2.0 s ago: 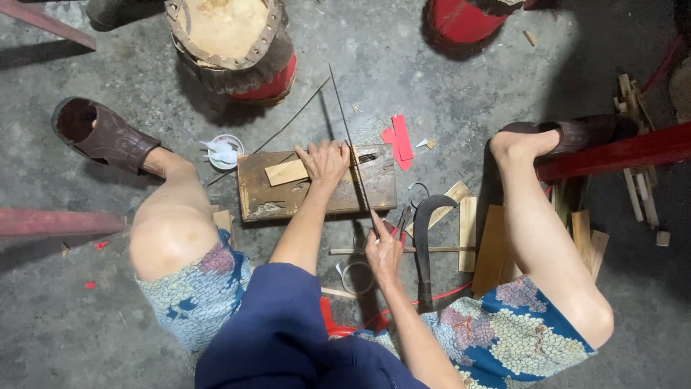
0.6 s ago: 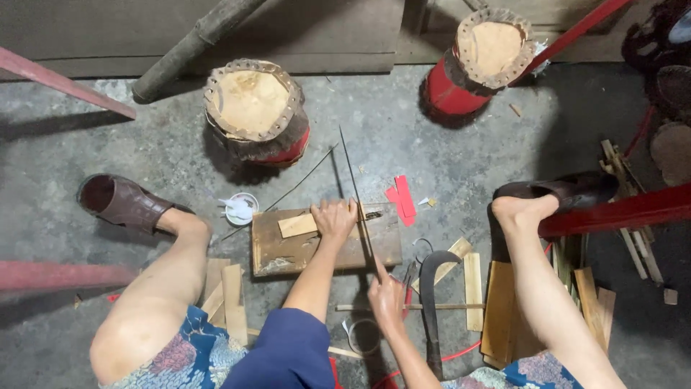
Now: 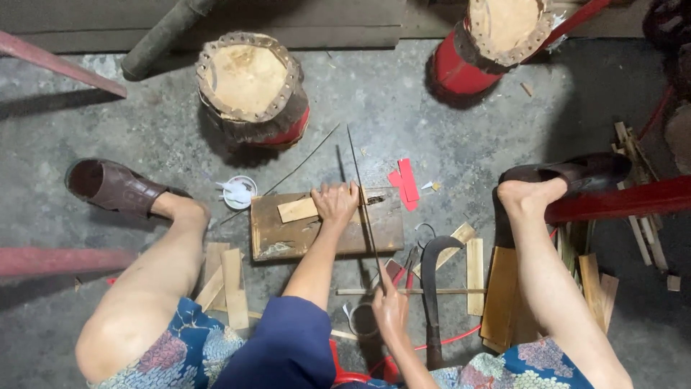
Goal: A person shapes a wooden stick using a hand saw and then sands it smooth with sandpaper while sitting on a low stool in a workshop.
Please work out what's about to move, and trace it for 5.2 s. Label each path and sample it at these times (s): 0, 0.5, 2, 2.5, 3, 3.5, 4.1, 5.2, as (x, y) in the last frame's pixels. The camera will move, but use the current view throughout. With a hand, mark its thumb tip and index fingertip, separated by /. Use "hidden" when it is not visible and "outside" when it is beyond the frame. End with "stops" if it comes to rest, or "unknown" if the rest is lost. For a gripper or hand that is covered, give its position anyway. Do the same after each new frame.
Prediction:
hand saw with black handle: (369, 228) (368, 213) (368, 218) (365, 206) (364, 194) (366, 223) (368, 218) (366, 207)
left hand: (353, 182)/(346, 199) (351, 182)/(347, 200) (343, 180)/(345, 192) (342, 185)/(343, 196) (344, 184)/(343, 194) (344, 185)/(343, 193) (346, 215)/(334, 191) (336, 186)/(334, 194)
right hand: (385, 292)/(382, 261) (383, 273)/(380, 245) (383, 281)/(381, 256) (378, 266)/(374, 244) (378, 256)/(373, 234) (380, 283)/(377, 257) (379, 283)/(377, 258) (379, 277)/(378, 255)

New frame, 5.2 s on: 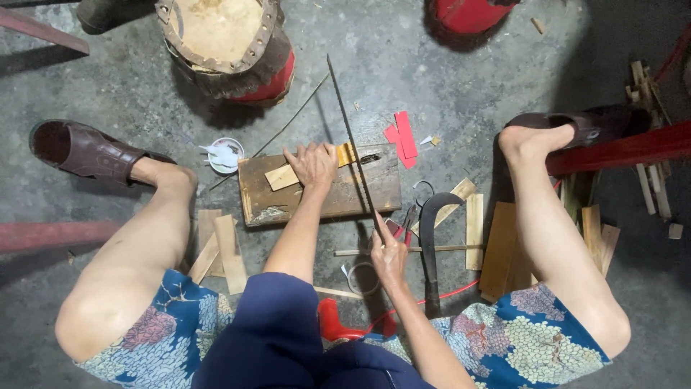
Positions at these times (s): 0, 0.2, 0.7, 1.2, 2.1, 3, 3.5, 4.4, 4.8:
hand saw with black handle: (358, 165) (358, 170) (359, 176) (360, 177) (354, 150) (355, 151) (356, 161) (362, 182) (366, 187)
right hand: (374, 237)/(372, 214) (375, 236)/(373, 214) (377, 241)/(374, 218) (373, 241)/(368, 217) (367, 217)/(365, 193) (368, 217)/(365, 192) (373, 233)/(369, 204) (375, 253)/(373, 224) (380, 256)/(376, 227)

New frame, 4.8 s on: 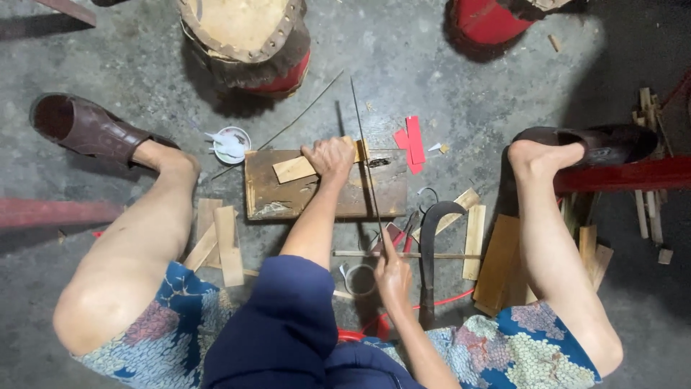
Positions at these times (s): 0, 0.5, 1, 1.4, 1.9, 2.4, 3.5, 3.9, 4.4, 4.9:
hand saw with black handle: (373, 190) (372, 191) (370, 176) (369, 175) (365, 150) (368, 165) (367, 168) (368, 174) (362, 149) (369, 183)
right hand: (382, 261)/(379, 231) (381, 263)/(379, 236) (379, 246)/(377, 216) (377, 246)/(375, 217) (375, 221)/(373, 192) (378, 239)/(377, 208) (377, 237)/(376, 206) (375, 244)/(375, 212) (373, 219)/(375, 188) (379, 254)/(379, 223)

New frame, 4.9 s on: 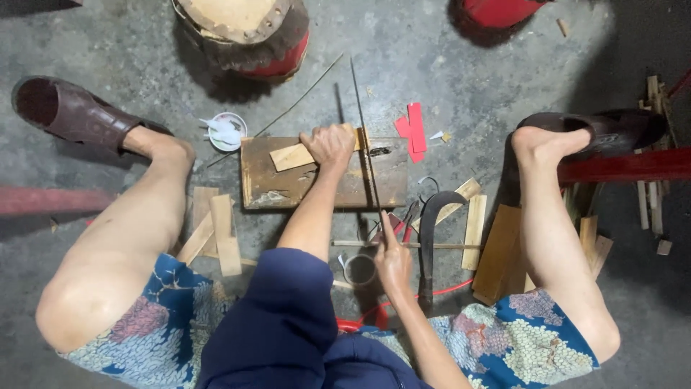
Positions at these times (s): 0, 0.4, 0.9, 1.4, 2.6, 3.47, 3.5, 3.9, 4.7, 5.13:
hand saw with black handle: (371, 172) (426, 161) (449, 158) (428, 170) (433, 165) stops
flat yellowish wooden slat: (317, 149) (320, 148) (328, 148) (318, 159) (275, 189) (301, 171) (301, 173) (305, 174) (310, 178) (311, 176)
folded maroon and white sandpaper: (393, 224) (393, 224) (393, 224) (391, 236) (376, 194) (289, 165) (301, 161) (342, 155) (334, 167) (290, 169)
left hand: (343, 127)/(341, 136) (359, 122)/(349, 122) (336, 162)/(334, 134) (324, 167)/(320, 150) (231, 185)/(250, 165) (273, 168)/(276, 150) (273, 168)/(275, 150) (269, 171)/(278, 153) (237, 176)/(279, 149) (252, 166)/(274, 145)
right hand: (381, 245)/(381, 213) (416, 216)/(434, 192) (413, 204)/(444, 170) (375, 238)/(387, 219) (376, 183)/(383, 184) (297, 177)/(296, 173) (299, 175)/(298, 171) (340, 163)/(342, 162) (330, 168)/(329, 168) (298, 179)/(297, 179)

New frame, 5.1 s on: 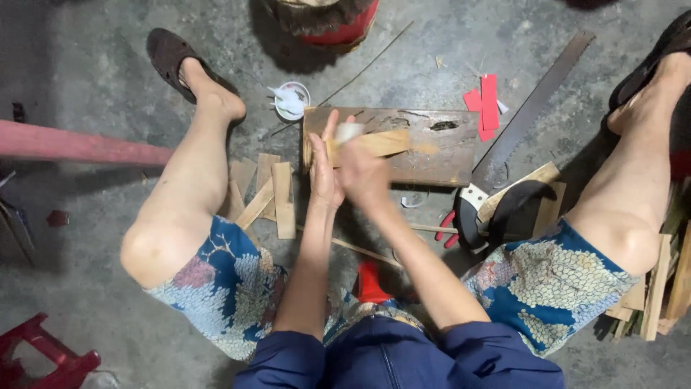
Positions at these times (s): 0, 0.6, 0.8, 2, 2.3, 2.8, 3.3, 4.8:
flat yellowish wooden slat: (368, 146) (372, 146) (371, 147) (380, 145) (383, 149) (383, 150) (387, 143) (422, 139)
folded maroon and white sandpaper: (348, 136) (428, 129) (384, 127) (427, 128) (370, 128) (421, 130) (357, 139) (417, 118)
left hand: (310, 131)/(334, 112) (346, 143)/(340, 119) (347, 142)/(343, 121) (344, 137)/(355, 121) (316, 133)/(356, 117) (312, 138)/(359, 119) (333, 135)/(358, 119) (384, 192)/(364, 119)
right hand: (355, 149)/(354, 150) (424, 137)/(432, 140) (387, 144)/(392, 148) (424, 137)/(427, 142) (370, 145)/(370, 151) (410, 138)/(411, 140) (340, 161)/(352, 167) (419, 137)/(422, 161)

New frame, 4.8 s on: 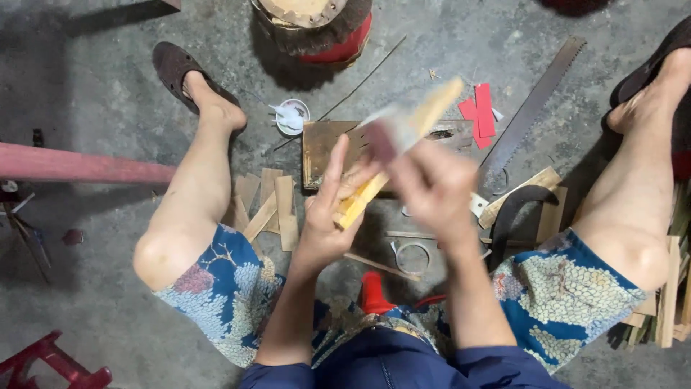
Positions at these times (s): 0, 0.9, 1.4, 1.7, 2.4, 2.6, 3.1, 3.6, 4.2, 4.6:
flat yellowish wooden slat: (397, 153) (389, 142) (400, 139) (403, 159) (390, 141) (385, 146) (378, 146) (389, 145) (394, 141) (405, 144)
folded maroon and white sandpaper: (389, 134) (406, 89) (372, 136) (473, 69) (402, 122) (458, 91) (432, 110) (478, 85) (485, 84) (492, 70)
left hand: (366, 205)/(339, 138) (373, 184)/(376, 150) (370, 192)/(366, 179) (381, 192)/(380, 174) (333, 174)/(342, 157) (319, 172)/(336, 158) (311, 167)/(327, 154) (318, 166)/(336, 154) (316, 166)/(335, 152) (326, 169)/(356, 149)
right hand: (392, 151)/(396, 174) (420, 125)/(412, 126) (466, 116)/(443, 87) (478, 128)/(455, 91) (422, 166)/(388, 139) (461, 145)/(443, 101) (433, 163)/(424, 123) (466, 142)/(470, 89) (469, 144)/(474, 90) (490, 130)/(486, 79)

